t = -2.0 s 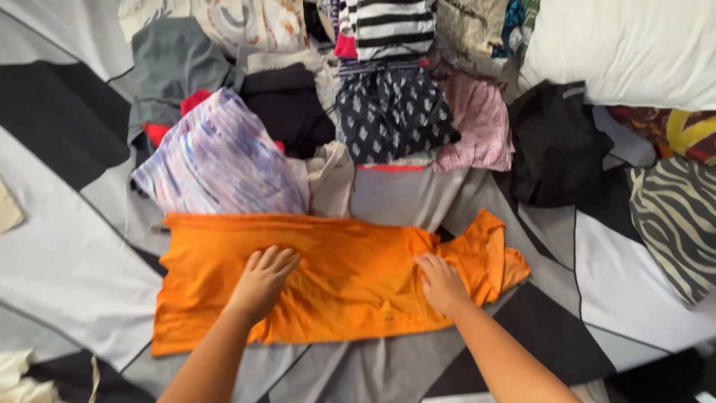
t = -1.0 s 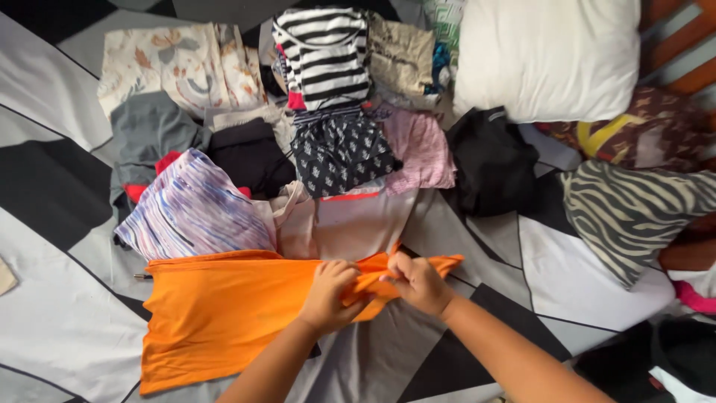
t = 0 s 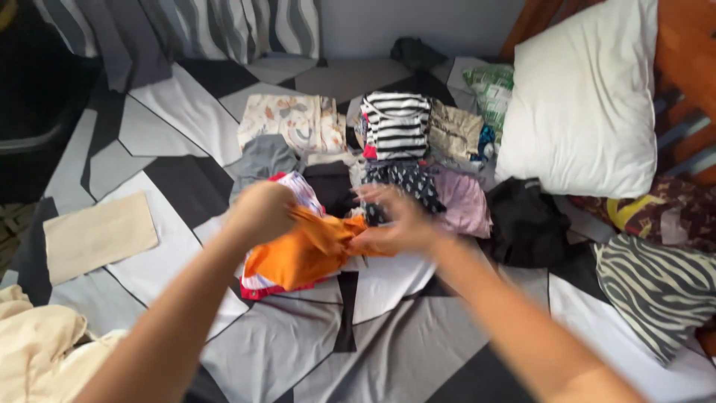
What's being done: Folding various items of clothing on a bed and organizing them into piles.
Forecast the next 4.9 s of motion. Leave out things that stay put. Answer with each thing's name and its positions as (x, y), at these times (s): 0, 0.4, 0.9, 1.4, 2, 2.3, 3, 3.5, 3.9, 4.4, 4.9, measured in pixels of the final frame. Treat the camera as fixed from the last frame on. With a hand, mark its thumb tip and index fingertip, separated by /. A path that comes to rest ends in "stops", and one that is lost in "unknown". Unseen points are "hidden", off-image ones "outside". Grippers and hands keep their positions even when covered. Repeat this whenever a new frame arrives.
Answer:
orange shirt: (311, 249) (328, 237) (341, 202) (334, 172) (413, 164) (420, 222) (396, 326) (403, 313) (406, 309) (419, 304) (408, 316)
left hand: (284, 215)/(286, 207) (315, 210)/(309, 196) (238, 151)/(254, 135) (185, 124)/(188, 119) (250, 135)/(255, 130) (262, 257)/(274, 249) (261, 353)/(269, 352) (293, 289)/(297, 284) (359, 264)/(374, 246) (355, 239)/(355, 238) (330, 276)/(335, 271)
right hand: (367, 234)/(365, 200) (367, 221)/(358, 210) (431, 191)/(432, 181) (475, 218)/(472, 204) (611, 195)/(601, 182) (561, 292)/(537, 276) outside (525, 356)/(522, 348) (468, 286)/(469, 267) (486, 265)/(488, 262) (495, 310)/(495, 306)

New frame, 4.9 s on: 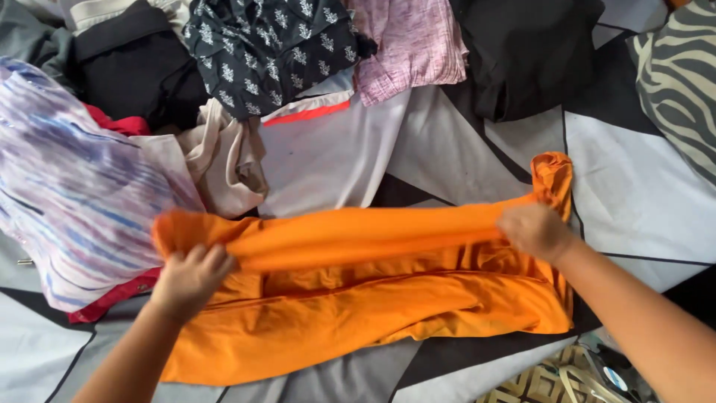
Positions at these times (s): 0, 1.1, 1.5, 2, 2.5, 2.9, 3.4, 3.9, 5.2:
orange shirt: (369, 280) (391, 288) (428, 287) (420, 277) (378, 277) (423, 287) (430, 261) (429, 257) (377, 256)
left hand: (221, 268)/(227, 256) (256, 274)/(255, 266) (433, 278)/(429, 263) (324, 285)/(310, 266) (270, 295)/(252, 268) (392, 302)/(364, 277) (374, 274)/(345, 257) (386, 279)/(336, 285) (368, 350)/(377, 319)
right hand: (502, 228)/(503, 224) (555, 265)/(569, 251) (474, 287)/(471, 287) (366, 301)/(384, 274) (349, 293)/(321, 285) (460, 286)/(461, 271) (422, 291)/(443, 270) (488, 246)/(496, 236) (430, 277)/(444, 264)

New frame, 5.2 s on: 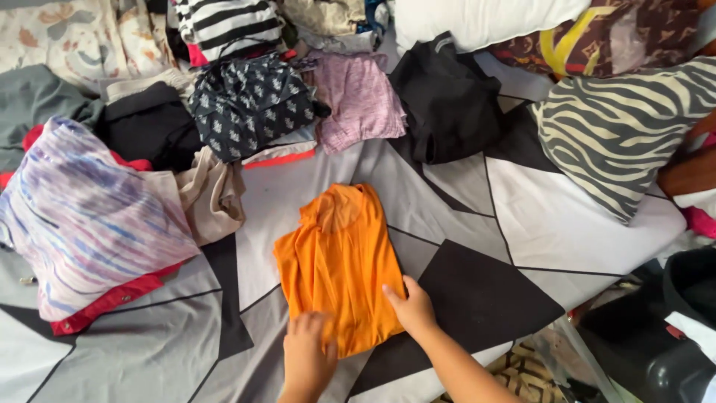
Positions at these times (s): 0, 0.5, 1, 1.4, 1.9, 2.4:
orange shirt: (341, 272) (342, 274) (287, 312) outside (161, 237) (148, 253)
left hand: (332, 348)/(339, 320) (310, 300)/(305, 299) (243, 285)/(279, 279) outside (138, 268)/(142, 253) (87, 254)/(77, 247)
right hand: (384, 287)/(396, 279) (370, 301)/(378, 298) (296, 293)/(270, 282) (50, 121)/(21, 111) (217, 245)/(230, 224) (205, 256)/(217, 229)

